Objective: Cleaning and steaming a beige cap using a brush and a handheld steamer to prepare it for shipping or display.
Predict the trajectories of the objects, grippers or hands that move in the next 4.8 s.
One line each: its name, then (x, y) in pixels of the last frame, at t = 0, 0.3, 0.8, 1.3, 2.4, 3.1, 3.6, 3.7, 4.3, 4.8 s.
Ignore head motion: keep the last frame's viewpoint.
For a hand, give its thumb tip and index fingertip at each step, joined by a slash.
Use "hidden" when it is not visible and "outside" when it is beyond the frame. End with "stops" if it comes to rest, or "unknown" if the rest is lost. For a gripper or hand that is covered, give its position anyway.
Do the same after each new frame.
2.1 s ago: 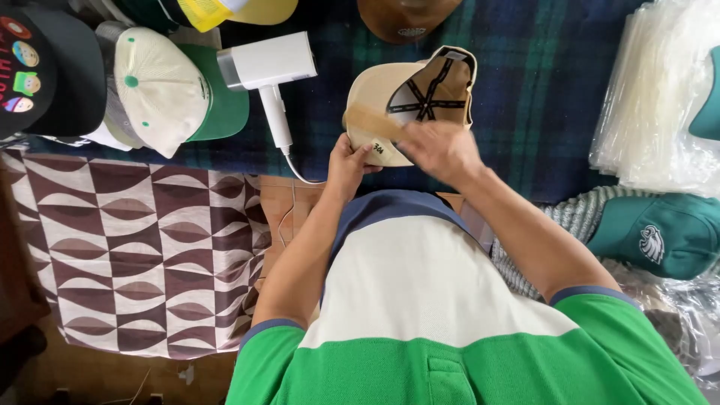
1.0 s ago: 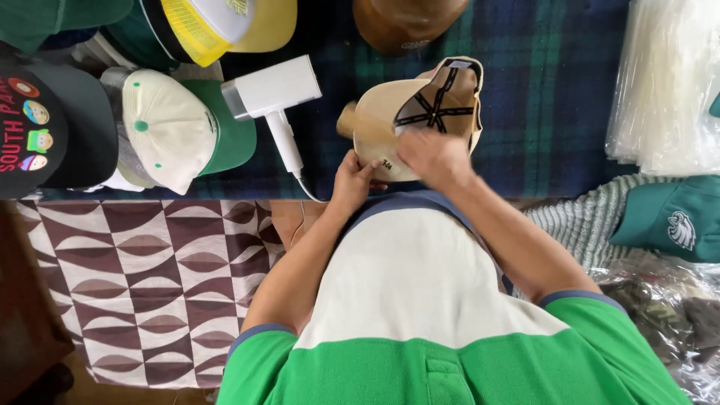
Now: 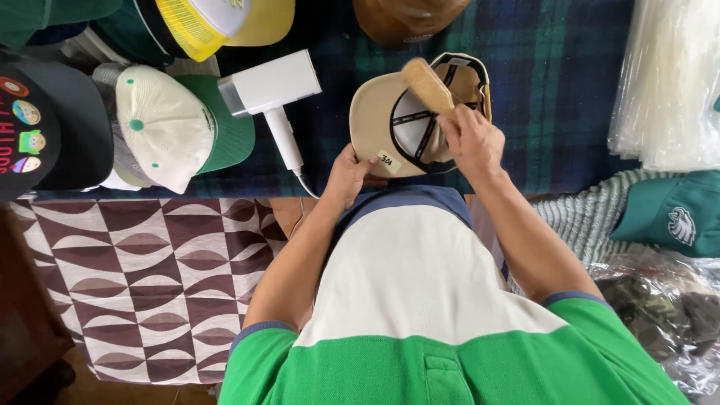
wooden bristle brush: (432, 90) (429, 80) (370, 139) (421, 84) (439, 81) (403, 106) (412, 103) (431, 83) (427, 73) (462, 90)
left hand: (377, 158)/(372, 146) (375, 159)/(371, 147) (380, 162)/(377, 153) (378, 166)/(375, 158) (375, 153)/(373, 147) (385, 163)/(381, 156) (385, 165)/(381, 155) (386, 163)/(382, 153) (385, 164)/(381, 156) (388, 178)/(381, 157)
right hand: (437, 122)/(454, 116) (434, 116)/(450, 113) (393, 156)/(405, 154) (430, 117)/(449, 121) (444, 116)/(461, 112) (426, 131)/(435, 135) (434, 132)/(443, 131) (433, 123)/(449, 124) (430, 106)/(447, 110) (465, 124)/(478, 115)

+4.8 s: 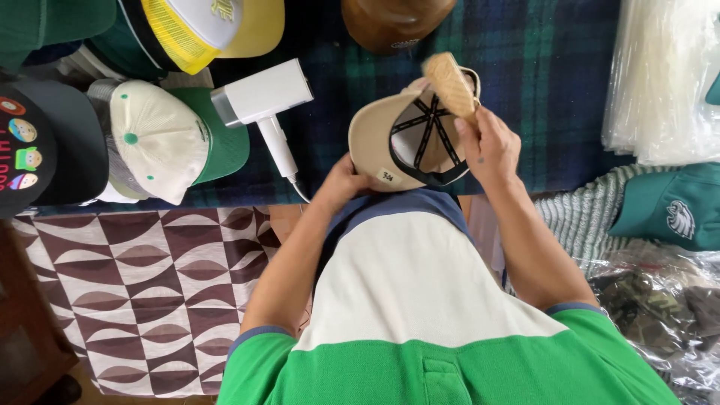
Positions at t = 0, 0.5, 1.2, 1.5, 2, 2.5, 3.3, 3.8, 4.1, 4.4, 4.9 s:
beige baseball cap: (414, 130) (417, 132) (360, 98) (362, 98) (365, 92) (364, 93) (381, 99) (391, 99) (398, 98) (403, 100) (389, 103)
wooden bristle brush: (453, 90) (444, 105) (445, 104) (437, 120) (400, 158) (454, 116) (408, 131) (376, 136) (385, 132) (394, 125) (425, 114)
left hand: (383, 179)/(376, 158) (403, 130)/(397, 126) (350, 135)/(357, 136) (365, 129)/(366, 131) (367, 119)/(367, 122) (364, 120)/(364, 126) (385, 153)/(382, 146) (382, 160)/(380, 146) (381, 158)/(384, 150) (383, 155)/(381, 149) (378, 158)/(375, 151)
right hand: (458, 123)/(470, 114) (453, 136)/(467, 126) (446, 134)/(458, 138) (441, 148)/(452, 149) (417, 175)/(431, 176) (455, 145)/(465, 144) (420, 160)/(429, 145) (397, 159)/(389, 136) (401, 160)/(393, 138) (403, 153)/(404, 142) (444, 141)/(441, 123)

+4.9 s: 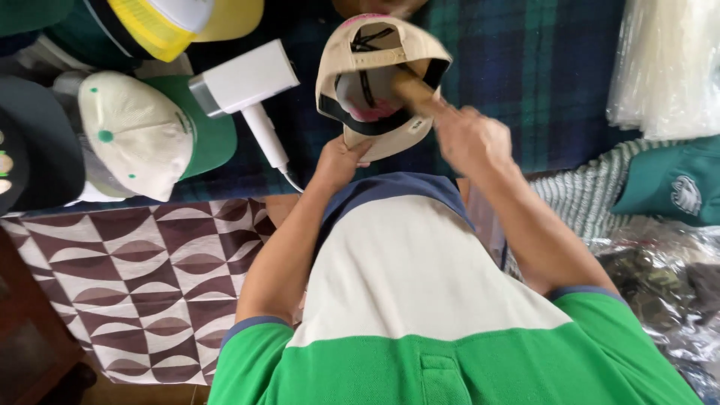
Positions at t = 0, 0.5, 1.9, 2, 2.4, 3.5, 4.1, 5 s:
beige baseball cap: (380, 83) (393, 82) (397, 84) (385, 81) (383, 84) (397, 92) (394, 78) (400, 92)
wooden bristle brush: (419, 96) (420, 86) (368, 118) (388, 121) (421, 103) (435, 73) (371, 117) (445, 87)
left hand: (371, 143)/(368, 136) (387, 140)/(386, 132) (379, 145)/(375, 137) (375, 141)/(373, 134) (370, 142)/(365, 135) (367, 147)/(368, 143) (369, 142)/(363, 130) (358, 136)/(354, 128)
right hand: (440, 124)/(436, 105) (424, 109)/(430, 103) (395, 143)/(387, 125) (412, 137)/(407, 125) (441, 124)/(446, 120) (452, 85)/(452, 83) (399, 144)/(394, 130) (451, 102)/(456, 95)

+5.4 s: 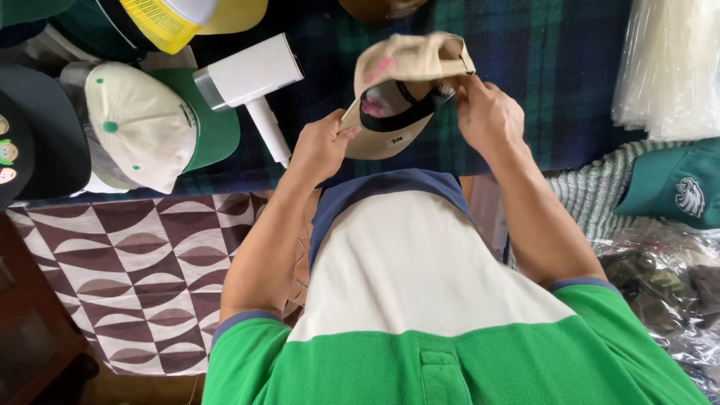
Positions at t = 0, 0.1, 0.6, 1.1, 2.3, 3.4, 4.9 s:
beige baseball cap: (403, 92) (396, 80) (398, 68) (395, 90) (378, 68) (366, 98) (387, 60)
wooden bristle brush: (450, 85) (399, 96) (367, 110) (418, 79) (403, 129) (383, 22) (415, 97)
left hand: (355, 129)/(354, 123) (358, 128)/(356, 122) (373, 133)/(371, 122) (367, 142)/(362, 132) (342, 89)/(343, 86) (376, 72)/(376, 64) (338, 79)/(346, 62)
right hand: (451, 98)/(458, 92) (422, 125)/(421, 116) (391, 133)/(386, 119) (438, 107)/(439, 91) (435, 154)/(430, 140) (410, 69)/(404, 37) (429, 136)/(433, 117)

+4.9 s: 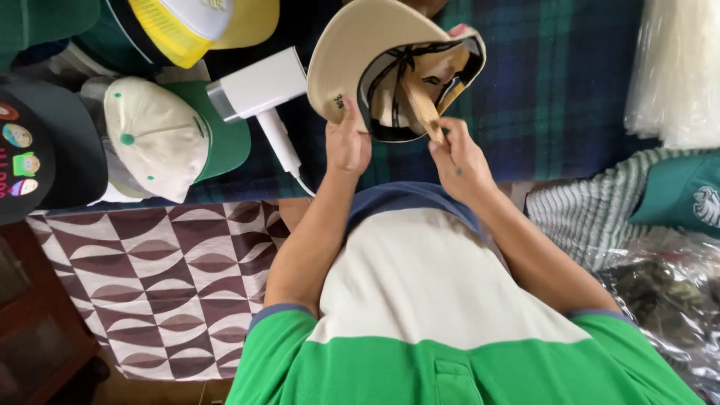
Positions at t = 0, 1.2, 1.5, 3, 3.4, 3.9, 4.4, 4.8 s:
beige baseball cap: (394, 70) (382, 72) (390, 75) (396, 84) (394, 90) (373, 84) (383, 82) (393, 82)
wooden bristle brush: (422, 106) (423, 90) (432, 88) (391, 106) (400, 105) (432, 100) (426, 101) (418, 104)
left hand: (345, 89)/(353, 72) (332, 108)/(341, 92) (337, 109)/(344, 95) (343, 119)/(342, 112) (345, 125)/(345, 118) (328, 123)/(327, 113) (333, 120)/(332, 112) (340, 119)/(341, 112)
right hand: (435, 145)/(440, 125) (431, 133)/(434, 118) (444, 132)/(445, 119) (412, 140)/(409, 123) (413, 135)/(418, 133) (444, 133)/(444, 119) (438, 136)/(441, 118) (432, 138)/(430, 126)

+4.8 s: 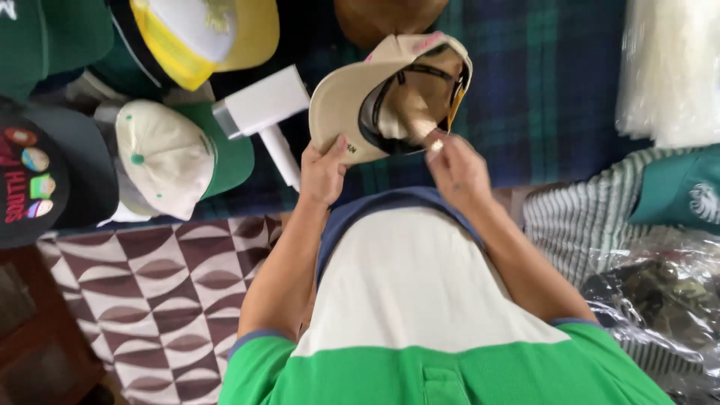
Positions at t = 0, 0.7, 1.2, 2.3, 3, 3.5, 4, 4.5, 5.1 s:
beige baseball cap: (391, 97) (397, 95) (396, 97) (394, 97) (347, 85) (381, 98) (387, 79) (400, 80) (395, 83)
wooden bristle brush: (416, 117) (434, 112) (392, 115) (392, 122) (433, 116) (476, 35) (396, 140) (406, 104) (384, 141)
left hand: (343, 134)/(343, 127) (348, 133)/(348, 128) (349, 129)/(347, 126) (342, 127)/(342, 124) (318, 107)/(299, 98) (351, 61)/(347, 49) (370, 50)/(372, 34) (382, 45)/(391, 40) (374, 50)/(381, 41)
right hand: (431, 148)/(429, 137) (444, 144)/(445, 133) (408, 144)/(403, 128) (412, 158)/(407, 145) (449, 154)/(469, 146) (436, 75)/(461, 70) (428, 165)/(419, 136) (428, 134)/(420, 108) (411, 163)/(399, 144)

